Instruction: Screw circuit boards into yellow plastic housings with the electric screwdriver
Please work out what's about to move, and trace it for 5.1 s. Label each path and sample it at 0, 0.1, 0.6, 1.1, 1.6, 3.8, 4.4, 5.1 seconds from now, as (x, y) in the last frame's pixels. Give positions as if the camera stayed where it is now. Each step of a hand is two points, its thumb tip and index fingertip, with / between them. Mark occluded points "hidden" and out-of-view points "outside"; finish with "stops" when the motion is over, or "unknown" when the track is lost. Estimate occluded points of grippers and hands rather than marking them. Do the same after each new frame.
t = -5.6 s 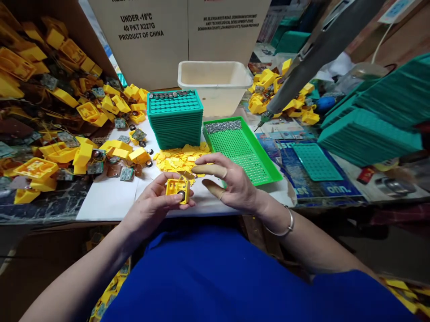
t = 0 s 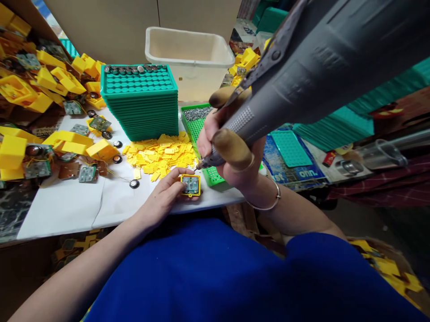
grey electric screwdriver: (312, 76) (315, 74) (290, 77) (294, 78) (294, 81) (324, 92) stops
yellow plastic housing with wired circuit board: (190, 186) (190, 185) (191, 187) (190, 185) (191, 185) (160, 191) (151, 183) (144, 181)
left hand: (191, 182)/(193, 173) (191, 183)/(193, 174) (189, 185)/(193, 176) (190, 183)/(193, 176) (190, 183)/(193, 176) (166, 188)/(168, 181) (145, 178)/(155, 170) (155, 190)/(141, 167)
right hand: (216, 132)/(212, 133) (218, 134)/(217, 132) (214, 129)/(212, 126) (212, 138)/(218, 132) (211, 140)/(216, 131) (188, 136)/(187, 113) (159, 70)/(156, 77) (140, 165)/(138, 166)

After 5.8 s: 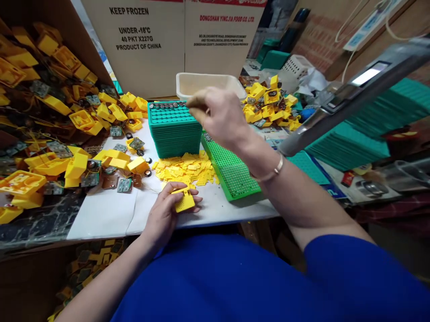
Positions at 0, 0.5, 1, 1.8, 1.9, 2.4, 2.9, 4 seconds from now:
yellow plastic housing with wired circuit board: (183, 199) (177, 192) (178, 196) (162, 206) (169, 204) (188, 203) (193, 204) (201, 201)
left hand: (185, 192)/(185, 189) (181, 197)/(174, 183) (187, 202)/(182, 187) (164, 200)/(165, 196) (172, 198)/(172, 194) (189, 197)/(189, 191) (195, 197)/(196, 193) (200, 196)/(207, 191)
right hand: (189, 112)/(184, 113) (176, 122)/(175, 124) (181, 194)/(184, 188) (190, 182)/(190, 185) (190, 184)/(187, 185) (199, 198)/(200, 194) (206, 205)/(207, 203) (351, 128)/(290, 128)

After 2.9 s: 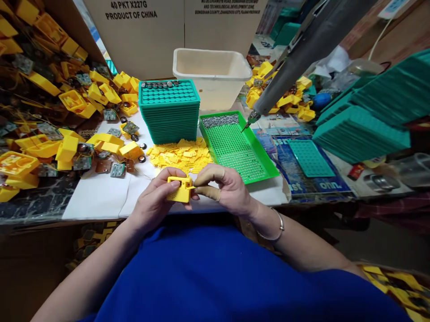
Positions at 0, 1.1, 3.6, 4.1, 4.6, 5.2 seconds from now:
grey electric screwdriver: (304, 54) (304, 54) (332, 86) (319, 104) stops
yellow plastic housing with wired circuit board: (180, 190) (190, 188) (201, 186) hidden hidden hidden
yellow plastic housing with wired circuit board: (131, 151) (131, 151) (131, 151) (131, 151) (137, 172) (143, 198)
left hand: (183, 183)/(185, 179) (190, 183)/(198, 178) (210, 180)/(207, 180) (99, 186)/(114, 181) unknown
right hand: (194, 192)/(195, 190) (365, 104)/(292, 108) (262, 119)/(235, 117) (168, 177)/(170, 175) (158, 179)/(160, 175) (189, 199)/(190, 197)

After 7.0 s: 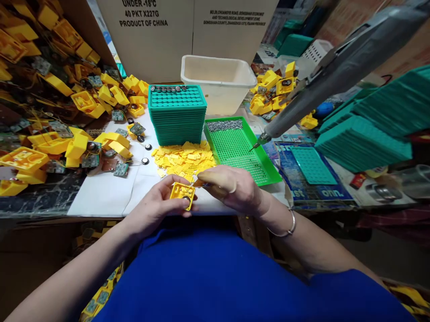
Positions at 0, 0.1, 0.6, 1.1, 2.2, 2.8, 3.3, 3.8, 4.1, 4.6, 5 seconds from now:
grey electric screwdriver: (336, 72) (336, 72) (336, 72) (336, 72) (336, 72) (330, 70) (300, 84) (324, 70) (332, 98) (312, 104) (334, 92)
yellow plastic housing with wired circuit board: (182, 194) (183, 189) (190, 185) (189, 187) (193, 187) (206, 187) stops
left hand: (193, 202)/(189, 185) (195, 194)/(186, 181) (191, 190)/(193, 175) (195, 190)/(194, 178) (192, 185)/(196, 175) (208, 184)/(211, 176) (208, 184)/(211, 175) (209, 184)/(211, 177) (208, 184)/(213, 175) stops
right hand: (205, 189)/(197, 182) (204, 192)/(200, 183) (204, 207)/(195, 201) (197, 208)/(190, 203) (270, 168)/(240, 155) (271, 108)/(264, 114) (254, 109)/(247, 104) (266, 105)/(261, 110) (251, 140)/(227, 138) (239, 146)/(225, 153) unknown

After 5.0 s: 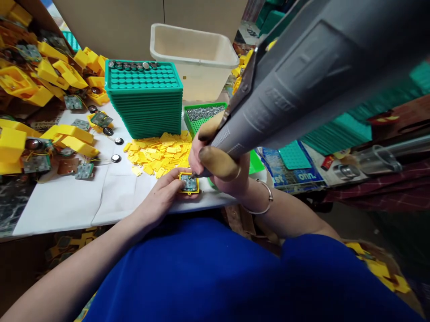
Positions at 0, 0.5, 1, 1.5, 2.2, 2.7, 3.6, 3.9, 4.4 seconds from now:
grey electric screwdriver: (331, 62) (380, 31) outside stops
yellow plastic housing with wired circuit board: (189, 183) (165, 181) (163, 187) (155, 185) (151, 179) (151, 184) (154, 188) (144, 182) (143, 183)
left hand: (190, 180)/(197, 172) (176, 182)/(174, 176) (160, 183)/(168, 174) (156, 189)/(156, 173) (165, 191)/(153, 167) (163, 191)/(156, 169) (156, 183)/(155, 176) (151, 187)/(143, 170) unknown

